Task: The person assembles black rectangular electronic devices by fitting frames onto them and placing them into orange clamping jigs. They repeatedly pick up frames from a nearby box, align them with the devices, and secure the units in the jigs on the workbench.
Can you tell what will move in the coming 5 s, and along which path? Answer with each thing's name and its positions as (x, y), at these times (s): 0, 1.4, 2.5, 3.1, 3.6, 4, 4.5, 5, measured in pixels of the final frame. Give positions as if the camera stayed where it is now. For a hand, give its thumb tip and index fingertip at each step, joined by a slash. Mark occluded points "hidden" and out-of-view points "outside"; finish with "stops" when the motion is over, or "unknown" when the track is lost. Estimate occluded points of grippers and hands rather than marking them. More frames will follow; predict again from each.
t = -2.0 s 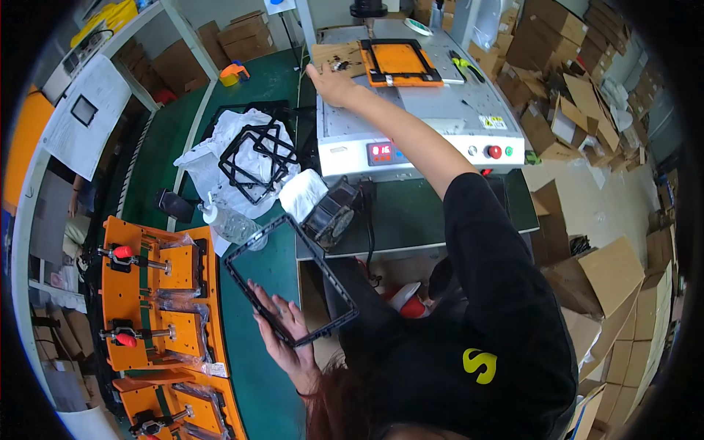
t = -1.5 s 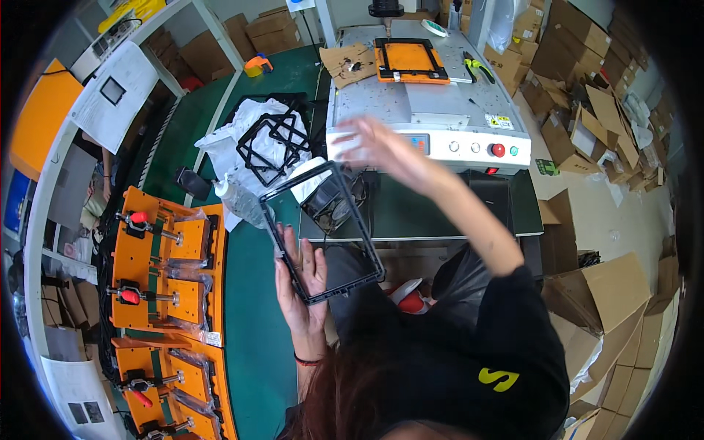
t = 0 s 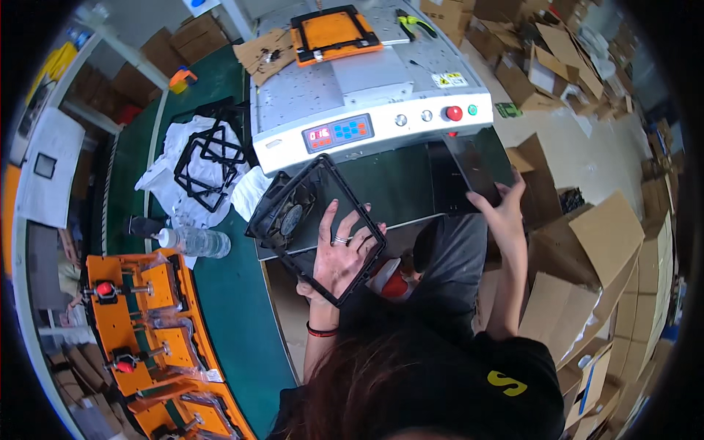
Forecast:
black rectangular plastic frame: (323, 230) (332, 241) (303, 285) (232, 355) (230, 354) (242, 320) (207, 300) (260, 336)
black tablet back panel: (480, 167) (336, 236) (306, 279) (233, 354) (233, 349) (246, 317) (210, 297) (264, 332)
black framed tablet shell: hidden hidden hidden hidden (177, 290) (177, 290) (174, 281) (171, 272)
red-handled toggle clamp with orange plate: (108, 290) (108, 290) (108, 290) (108, 290) (108, 290) (103, 286) (94, 299) (94, 299)
right hand: (465, 195)/(510, 166) (358, 295)/(398, 219) (335, 291)/(326, 251) (291, 364)/(251, 347) (281, 355)/(252, 346) (285, 327)/(262, 316) (241, 306)/(226, 300) (311, 343)/(289, 339)

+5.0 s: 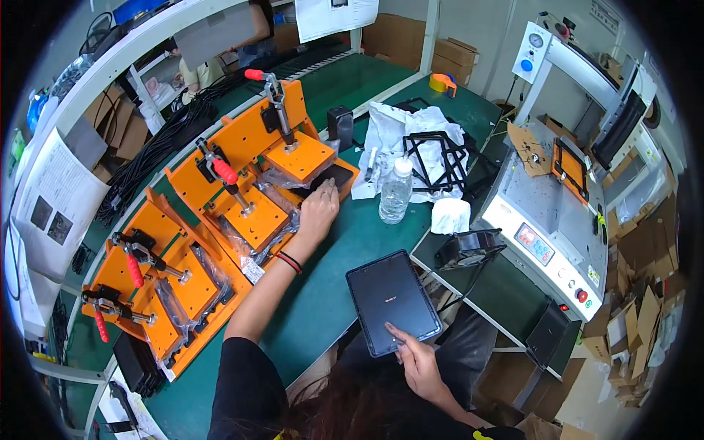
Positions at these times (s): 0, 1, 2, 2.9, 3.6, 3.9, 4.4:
black rectangular plastic frame: (393, 302) (374, 237) (327, 187) (306, 184) (308, 183) hidden hidden
black tablet back panel: (393, 302) (374, 237) (327, 187) (306, 184) (308, 183) hidden hidden
black framed tablet shell: (330, 178) (342, 267) stops
clear plastic bag: (299, 174) (322, 199) (228, 257) (241, 267) (310, 231) (317, 199) (320, 187)
left hand: (334, 195)/(332, 186) (316, 245)/(288, 220) (190, 278)/(188, 277) (201, 287)/(199, 280) (279, 242)/(274, 221) (304, 215)/(276, 178) (312, 185)/(275, 165)
right hand: (400, 344)/(390, 326) (387, 257)/(375, 241) (341, 195)/(329, 194) (323, 194)/(321, 193) (338, 205)/(335, 197) (346, 180)/(340, 161) (348, 165)/(354, 154)

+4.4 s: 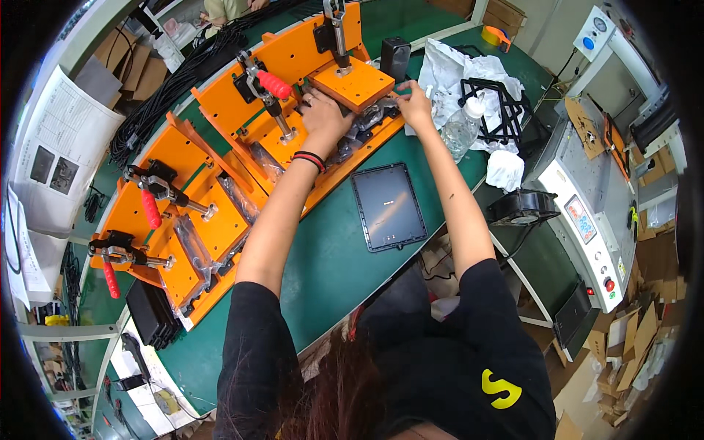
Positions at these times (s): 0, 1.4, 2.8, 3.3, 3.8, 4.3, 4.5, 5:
black rectangular plastic frame: hidden hidden hidden hidden hidden (589, 426) (582, 329) (581, 306)
clear plastic bag: (363, 119) (364, 103) stops
left hand: (354, 116)/(312, 93) (370, 243)/(361, 209) (493, 340)/(497, 332) (550, 312)/(545, 308) (558, 288)/(552, 280) (576, 300)/(580, 281) (601, 302)/(607, 285) (555, 354)/(569, 359)
right hand: (393, 99)/(400, 88) outside outside outside outside outside/(573, 439) (590, 361)/(590, 350) (583, 356)/(574, 337)

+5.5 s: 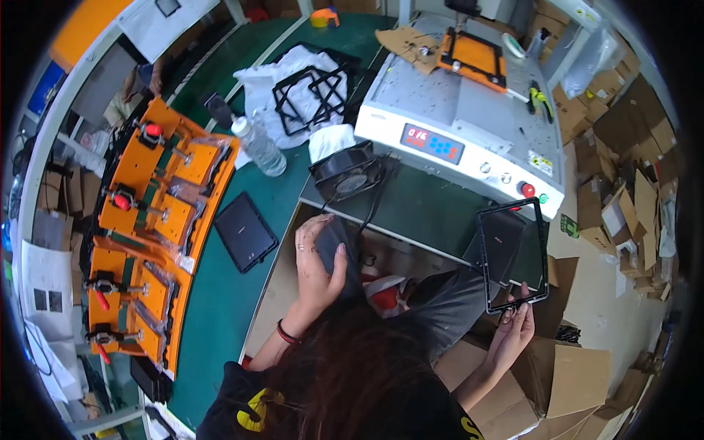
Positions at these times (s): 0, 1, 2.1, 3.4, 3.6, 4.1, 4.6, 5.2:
black rectangular plastic frame: (474, 57) (473, 59) (352, 167) (305, 203) (306, 206) (326, 204) (386, 207) (465, 265)
black rectangular plastic frame: (513, 255) (529, 303) (493, 70) (474, 75) (473, 74) (482, 83) (484, 69) (484, 69)
left hand: (346, 246)/(336, 217) (491, 76)/(438, 42) (353, 223)/(303, 150) (306, 246)/(271, 186) (309, 248)/(275, 187) (321, 247)/(294, 183) (372, 264)/(352, 188) (424, 316)/(431, 231)
right hand: (525, 304)/(524, 288) (523, 345)/(524, 332) (488, 92)/(490, 74) (478, 88)/(466, 101) (483, 93)/(480, 100) (490, 115)/(495, 102) (534, 229)/(544, 204) (500, 312)/(524, 199)

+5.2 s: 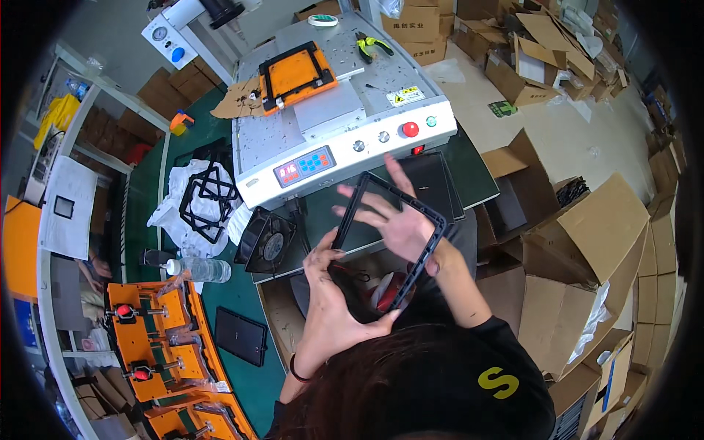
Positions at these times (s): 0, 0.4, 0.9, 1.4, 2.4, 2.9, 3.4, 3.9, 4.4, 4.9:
black rectangular plastic frame: (385, 247) (371, 262) (365, 275) (306, 264) (305, 241) (309, 240) (307, 241) (333, 258) (349, 295) (276, 395)
black tablet back panel: (426, 185) (426, 185) (426, 185) (425, 192) (313, 240) (311, 238) (308, 239) (334, 258) (349, 296) (273, 401)
left hand: (392, 308)/(334, 245) (291, 292)/(391, 272) (295, 298)/(404, 253) (315, 265)/(314, 230) (296, 287)/(327, 218) (301, 288)/(328, 224) (305, 276)/(330, 215) (331, 287)/(363, 238) (341, 316)/(355, 264) (298, 429)/(264, 359)
right hand: (434, 267)/(394, 149) (446, 239)/(334, 174) (411, 221)/(411, 178) (407, 224)/(440, 207) (337, 299)/(329, 254) (331, 297)/(325, 252) (325, 296)/(322, 251) (348, 305)/(337, 272) (385, 291)/(376, 247) (311, 344)/(275, 316)

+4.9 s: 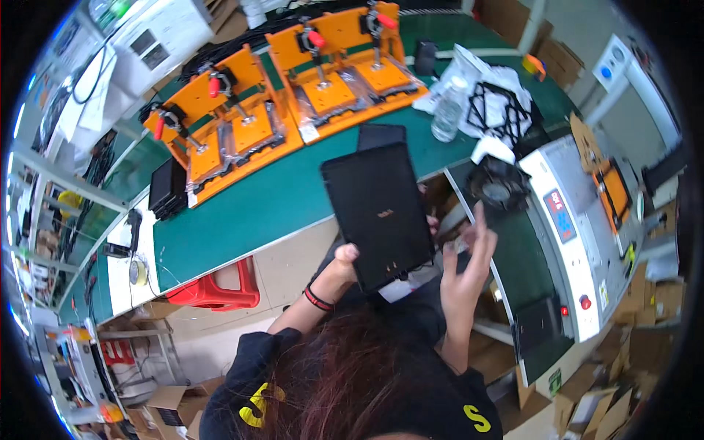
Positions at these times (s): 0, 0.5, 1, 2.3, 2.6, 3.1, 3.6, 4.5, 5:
black rectangular plastic frame: (378, 216) (326, 151) (404, 160) hidden hidden hidden hidden hidden hidden
black tablet back panel: (378, 216) (325, 149) (404, 160) hidden hidden hidden hidden hidden hidden
black framed tablet shell: hidden hidden hidden (335, 116) (336, 120) (356, 132) (430, 173) (389, 148) (391, 156)
red-handled toggle clamp with orange plate: (312, 42) (312, 42) (331, 17) (315, 31) stops
left hand: (357, 252)/(405, 194) (296, 167)/(333, 145) outside (305, 103)/(309, 108) (300, 99)/(306, 100) (292, 89)/(301, 93) outside (387, 108)/(391, 114) (389, 131)/(388, 122)
right hand: (438, 248)/(465, 211) (355, 196)/(353, 179) (409, 199)/(410, 189) (340, 106)/(338, 108) (349, 109)/(345, 112) (361, 157)/(358, 159) (428, 216)/(428, 212) (388, 193)/(387, 175) (390, 197)/(384, 175)

